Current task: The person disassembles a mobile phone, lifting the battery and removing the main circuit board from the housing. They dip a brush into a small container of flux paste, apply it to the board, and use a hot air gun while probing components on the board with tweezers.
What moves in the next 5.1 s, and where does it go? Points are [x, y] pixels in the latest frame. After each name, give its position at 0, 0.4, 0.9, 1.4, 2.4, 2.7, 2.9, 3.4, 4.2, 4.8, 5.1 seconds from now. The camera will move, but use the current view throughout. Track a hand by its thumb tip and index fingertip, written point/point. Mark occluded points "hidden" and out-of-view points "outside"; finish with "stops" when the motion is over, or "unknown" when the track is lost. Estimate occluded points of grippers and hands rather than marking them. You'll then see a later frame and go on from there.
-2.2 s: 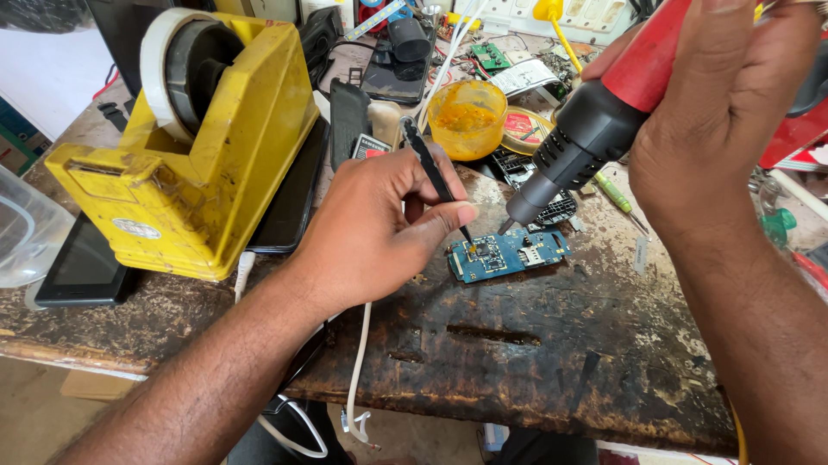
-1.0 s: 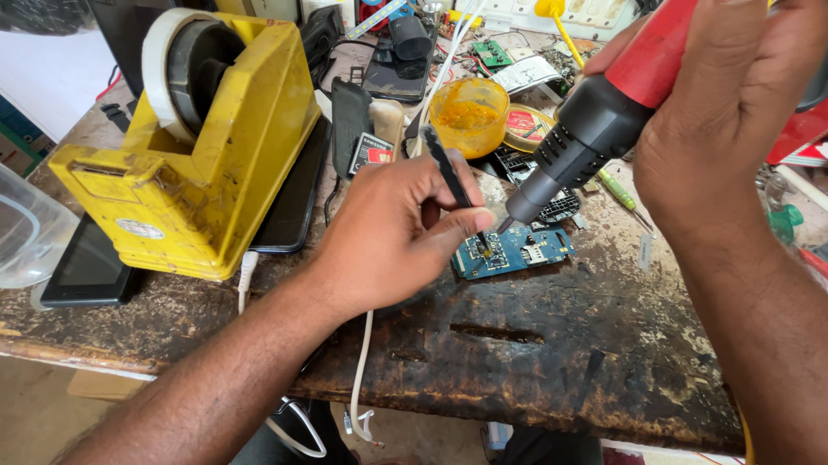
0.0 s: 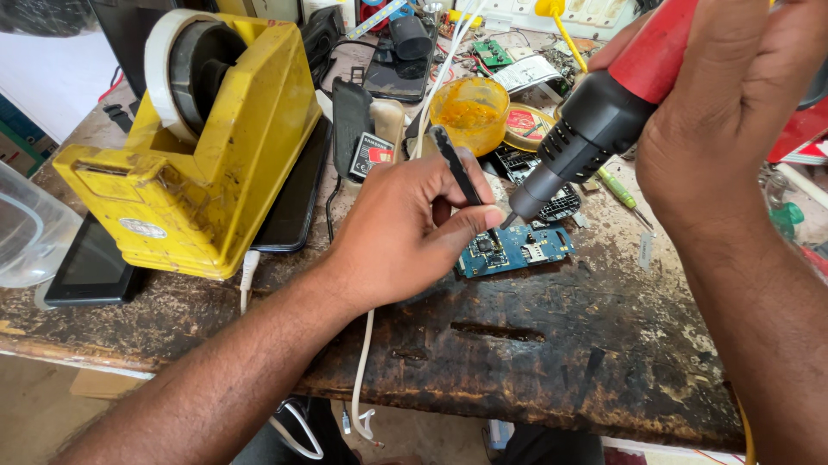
red and black hot air gun: [604, 112] [594, 133] [580, 131] [601, 113] [569, 121] [560, 124] [557, 132] [556, 130] [657, 95] [631, 103] [616, 110]
black tweezers: [466, 185] [459, 186] [448, 171] [444, 163] [446, 163] [441, 158] [438, 158] [429, 152] [502, 153] [511, 163] [512, 165]
left hand: [495, 217]/[474, 211] [489, 222]/[466, 217] [476, 199]/[456, 197] [472, 192]/[455, 189] [473, 192]/[457, 186] [466, 190]/[450, 186] [465, 190]/[449, 182] [462, 184]/[439, 184] [531, 189]/[516, 186] [537, 198]/[519, 194] [543, 200]/[522, 194]
right hand: [729, 46]/[671, 50] [706, 47]/[670, 32] [682, 55]/[671, 11] [700, 50]/[687, 7] [669, 38]/[650, 15] [663, 43]/[643, 16] [658, 51]/[634, 30] [663, 62]/[638, 30] outside/[689, 50] [726, 22]/[669, 58] [705, 21]/[661, 69]

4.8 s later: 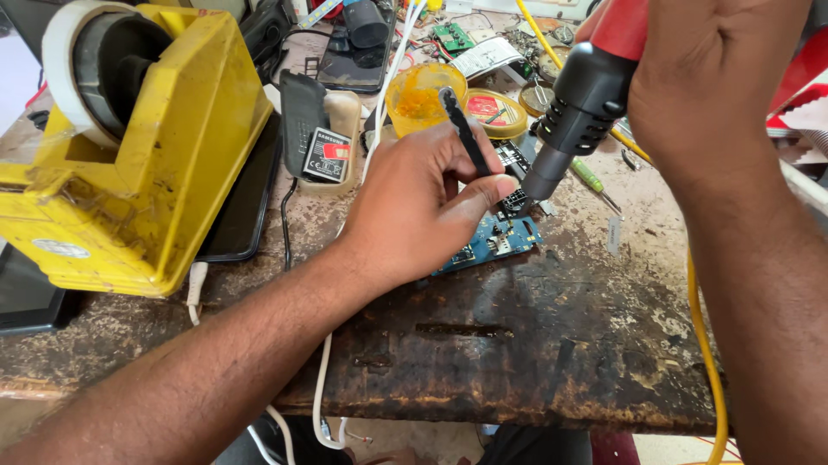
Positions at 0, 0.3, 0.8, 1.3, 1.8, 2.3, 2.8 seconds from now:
red and black hot air gun: [593, 84] [578, 92] [584, 90] [584, 89] [589, 92] [581, 105] [582, 106]
black tweezers: [475, 152] [476, 154] [478, 152] [475, 155] [479, 172] [468, 162] [476, 176]
left hand: [503, 187]/[486, 184] [509, 189]/[488, 183] [512, 187]/[491, 183] [510, 186]/[491, 182] [513, 213]/[493, 211] [506, 198]/[486, 198] [512, 218]/[488, 222]
right hand: outside/[628, 34] outside/[621, 47] outside/[626, 40] outside/[621, 34] outside/[633, 33] outside/[612, 46] outside/[617, 41]

